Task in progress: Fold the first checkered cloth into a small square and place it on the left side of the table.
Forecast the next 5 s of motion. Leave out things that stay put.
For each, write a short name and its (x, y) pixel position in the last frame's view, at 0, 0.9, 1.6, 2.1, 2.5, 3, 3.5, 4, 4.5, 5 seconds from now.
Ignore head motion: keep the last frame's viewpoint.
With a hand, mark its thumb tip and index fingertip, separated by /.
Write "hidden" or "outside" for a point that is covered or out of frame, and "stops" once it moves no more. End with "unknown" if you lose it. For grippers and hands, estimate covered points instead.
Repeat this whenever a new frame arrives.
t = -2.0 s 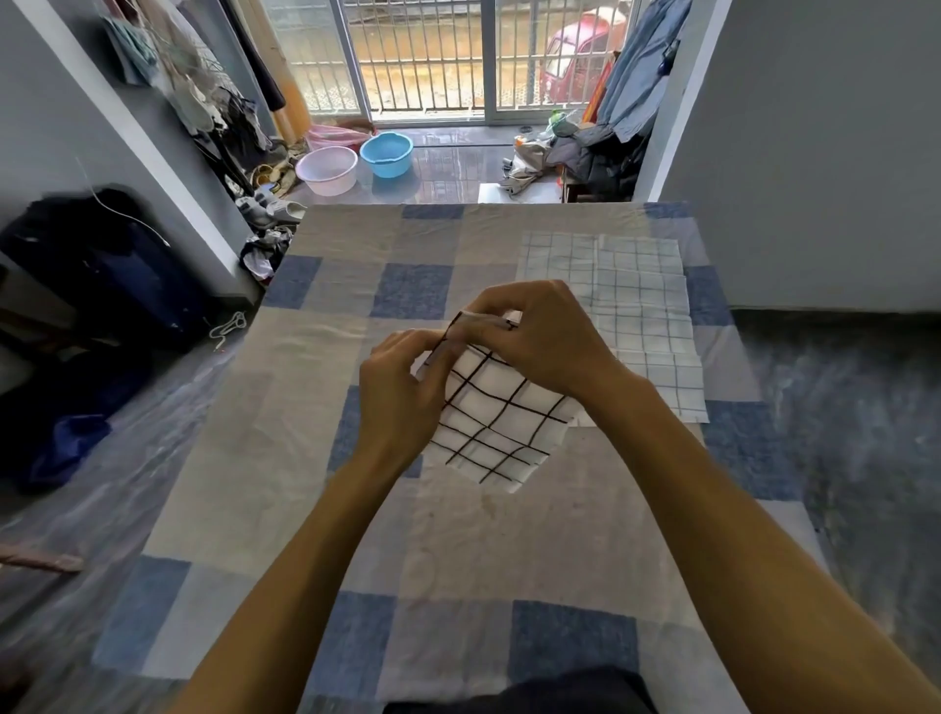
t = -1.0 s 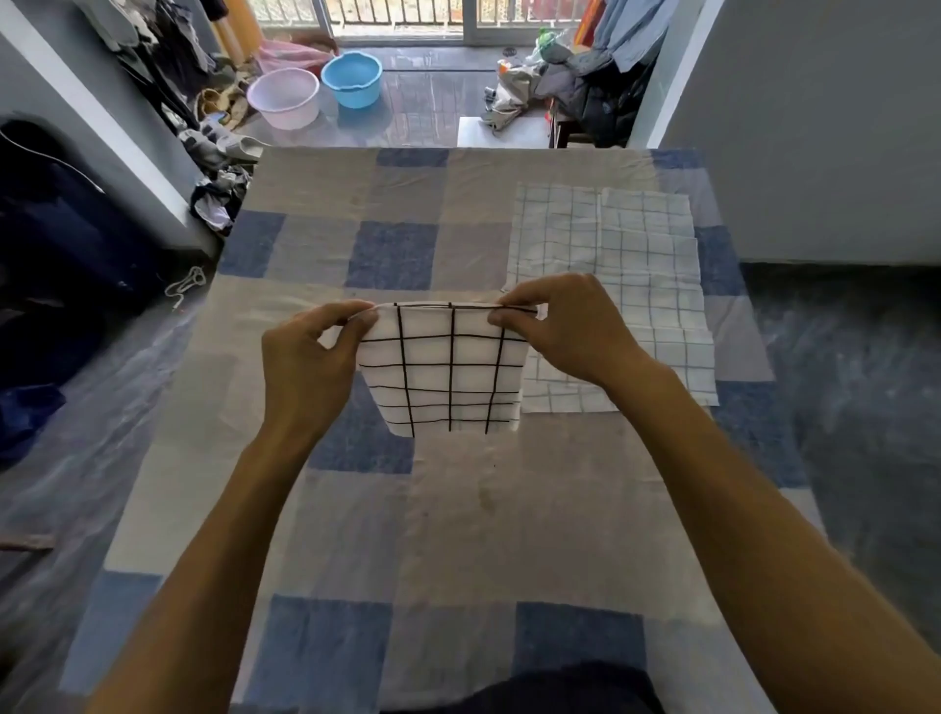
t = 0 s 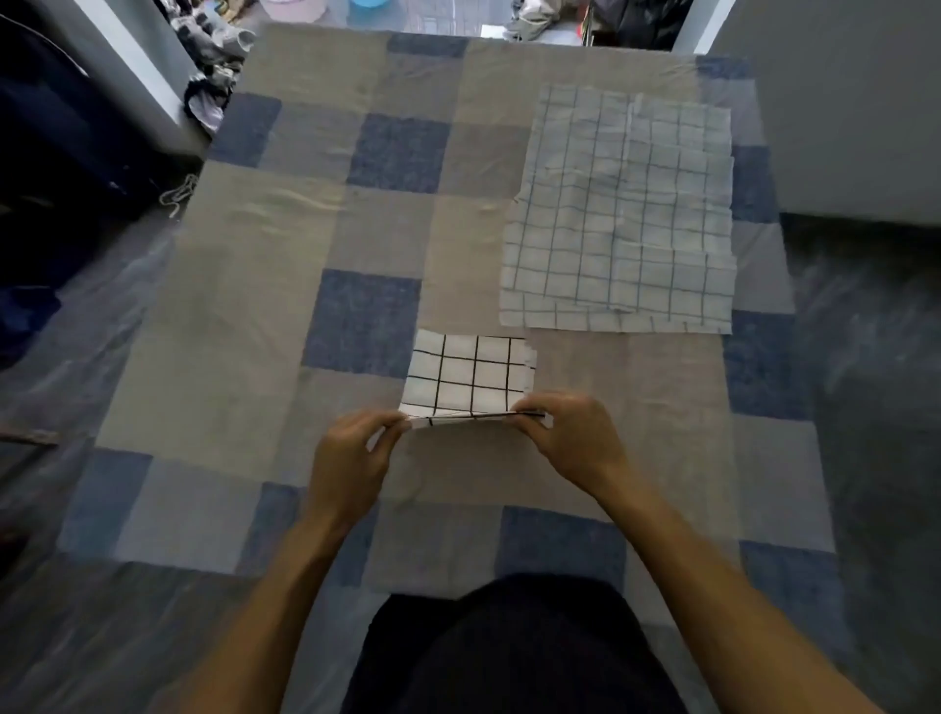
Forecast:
left hand: (408, 423)/(404, 422) (418, 408)/(408, 395) (422, 378)/(407, 359) (423, 394)/(409, 369) (478, 349)/(477, 335) (493, 349)/(496, 352) (497, 354)/(502, 351) (448, 374)/(456, 357) (430, 421)/(420, 387) (443, 427)/(425, 385)
right hand: (509, 416)/(509, 409) (510, 397)/(515, 391) (518, 389)/(531, 358) (519, 386)/(530, 357) (523, 377)/(530, 356) (522, 381)/(525, 372) (522, 386)/(537, 357) (494, 404)/(498, 388) (493, 411)/(495, 393) (475, 470)/(482, 425)

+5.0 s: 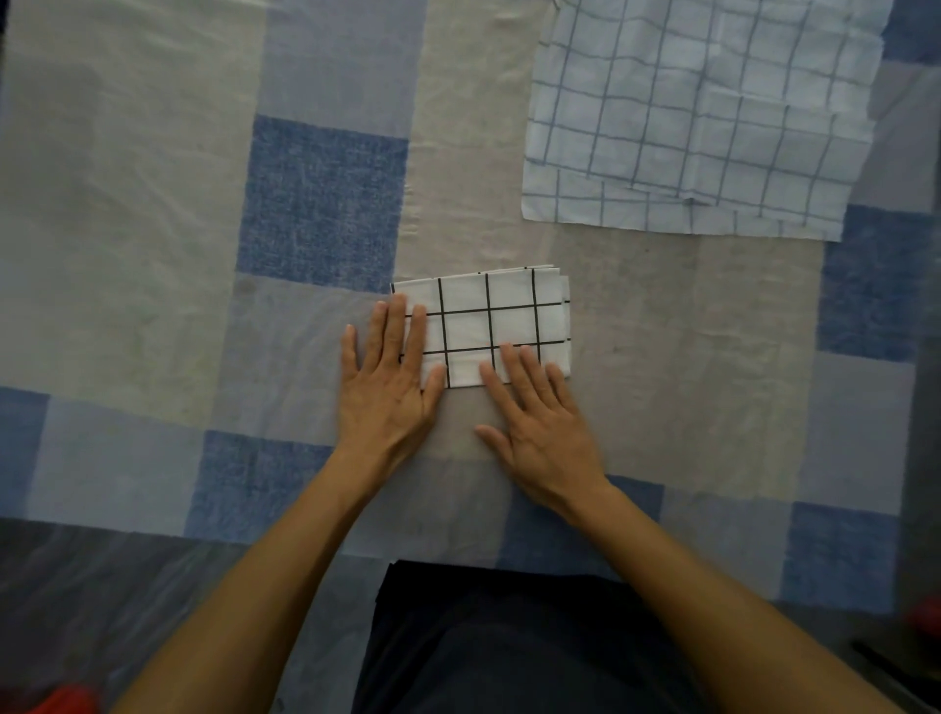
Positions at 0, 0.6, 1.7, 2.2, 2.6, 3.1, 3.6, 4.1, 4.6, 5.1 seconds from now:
white checkered cloth: (484, 327) (481, 327) (481, 331) (480, 328) (502, 329) (642, 278) (537, 267) hidden hidden hidden
left hand: (439, 364)/(415, 305) (449, 413)/(433, 349) (439, 430)/(415, 379) (421, 371)/(415, 375) (497, 322)/(480, 307) (538, 123)/(513, 130) unknown
right hand: (481, 419)/(490, 360) (432, 413)/(449, 354) (509, 418)/(530, 359) (516, 411)/(534, 359) (525, 311)/(511, 302) (872, 39)/(760, 80) unknown

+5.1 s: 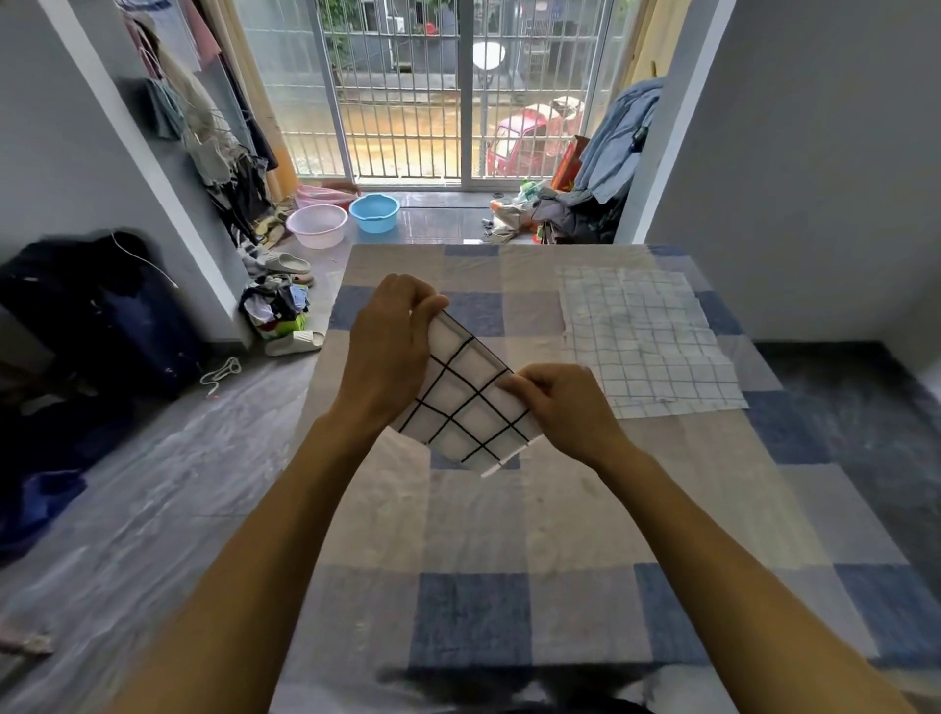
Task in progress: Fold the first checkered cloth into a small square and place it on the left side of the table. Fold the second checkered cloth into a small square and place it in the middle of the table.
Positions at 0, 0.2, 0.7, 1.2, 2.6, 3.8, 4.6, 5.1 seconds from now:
white checkered cloth: (462, 397) (460, 398) (473, 448) (476, 443) (422, 410) stops
left hand: (434, 293)/(429, 303) (432, 292)/(425, 301) (499, 352)/(491, 354) (441, 390)/(437, 398) (408, 376)/(402, 384) (648, 360)/(638, 359) (616, 385)/(614, 387) (635, 374)/(629, 359)
right hand: (498, 372)/(518, 407) (518, 392)/(531, 424) (483, 388)/(484, 391) (497, 403)/(519, 437) (468, 389)/(465, 386) (707, 356)/(700, 352) (665, 406)/(669, 391) (707, 365)/(699, 361)

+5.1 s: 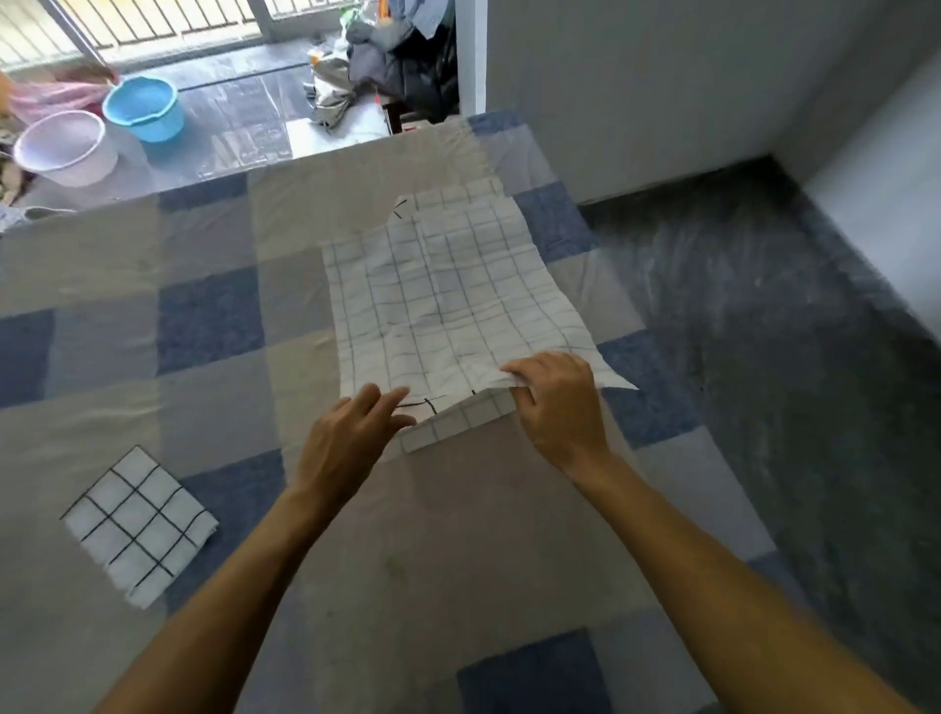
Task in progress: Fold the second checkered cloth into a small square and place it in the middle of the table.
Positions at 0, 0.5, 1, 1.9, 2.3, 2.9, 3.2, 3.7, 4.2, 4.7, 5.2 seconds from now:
white checkered cloth: (448, 309) (382, 444) (327, 621) (340, 574) (338, 582) (341, 582) (345, 579) (346, 582) stops
left hand: (410, 420)/(402, 393) (166, 533)/(170, 533) outside (132, 570)/(124, 561) (292, 611)/(286, 574) (350, 637)/(323, 581) (402, 687)/(371, 605) (391, 679)/(357, 606) (343, 713)/(291, 651) outside/(285, 660) outside/(313, 683)
right hand: (514, 376)/(505, 367) (508, 481)/(523, 469) (505, 633)/(529, 697) (424, 444)/(434, 469) (387, 512)/(391, 482) (457, 590)/(482, 569) (489, 607)/(500, 595) (524, 580)/(529, 565) (421, 687)/(430, 608) (352, 713)/(356, 636) outside/(360, 659)

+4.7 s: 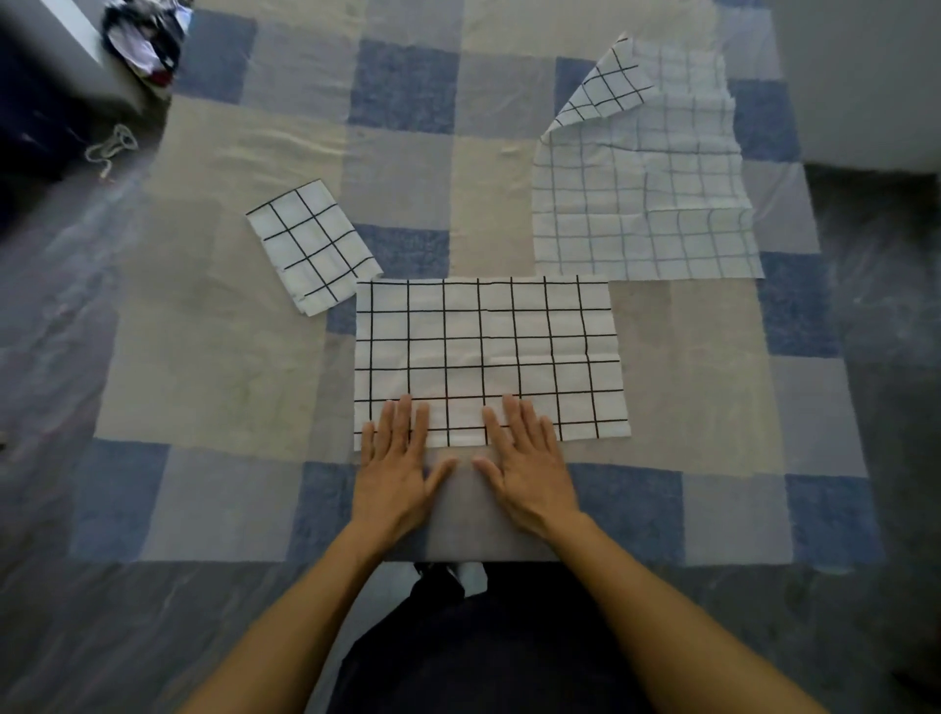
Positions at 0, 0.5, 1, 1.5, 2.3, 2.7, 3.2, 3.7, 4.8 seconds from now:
white checkered cloth: (490, 359) (491, 363) (493, 365) (491, 363) (501, 348) (491, 317) (523, 385) (480, 348) (430, 356)
left hand: (447, 455)/(419, 402) (459, 477)/(436, 429) (413, 477)/(382, 435) (476, 442)/(478, 434) (488, 376)/(487, 369) (540, 340)/(517, 345) (536, 245)/(540, 229) (565, 198)/(552, 185) (445, 230)/(437, 206)
right hand: (479, 454)/(491, 403) (480, 472)/(491, 421) (553, 481)/(565, 427) (533, 459)/(534, 419) (534, 359)/(521, 346) (560, 266)/(527, 247) (631, 225)/(564, 217) (596, 167)/(586, 133) (547, 247)/(525, 96)

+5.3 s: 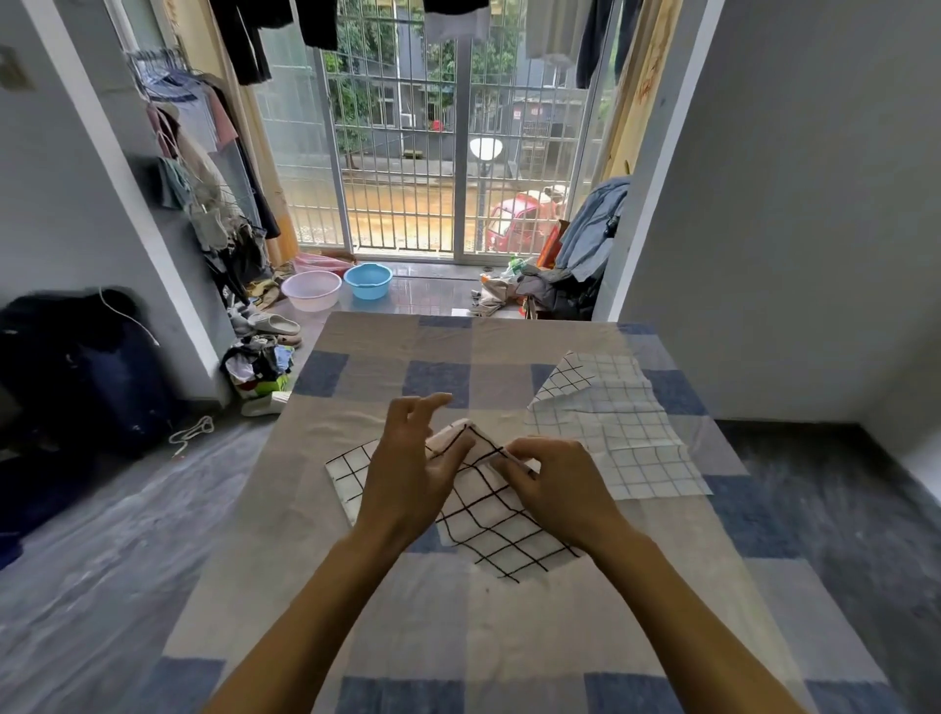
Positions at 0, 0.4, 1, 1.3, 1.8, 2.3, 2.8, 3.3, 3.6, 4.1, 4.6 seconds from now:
white checkered cloth: (488, 508) (504, 494) (525, 503) (518, 496) (471, 514) (507, 520) (499, 529) (490, 502) (491, 477) (502, 494) (501, 487)
left hand: (471, 438)/(454, 400) (476, 439)/(466, 432) (507, 445)/(505, 436) (506, 441)/(514, 434) (469, 464)/(500, 431) (477, 438)/(494, 425) (496, 437)/(501, 436) (497, 398)/(500, 407) (502, 405)/(498, 371) (486, 405)/(489, 402) (473, 417)/(472, 392)
right hand: (491, 454)/(493, 465) (516, 446)/(513, 453) (530, 455)/(527, 468) (546, 470)/(536, 388) (516, 454)/(522, 446) (508, 442)/(512, 437) (510, 437)/(511, 442) (510, 440)/(514, 423) (511, 435)/(509, 433) (518, 442)/(523, 449) (540, 445)/(541, 445)

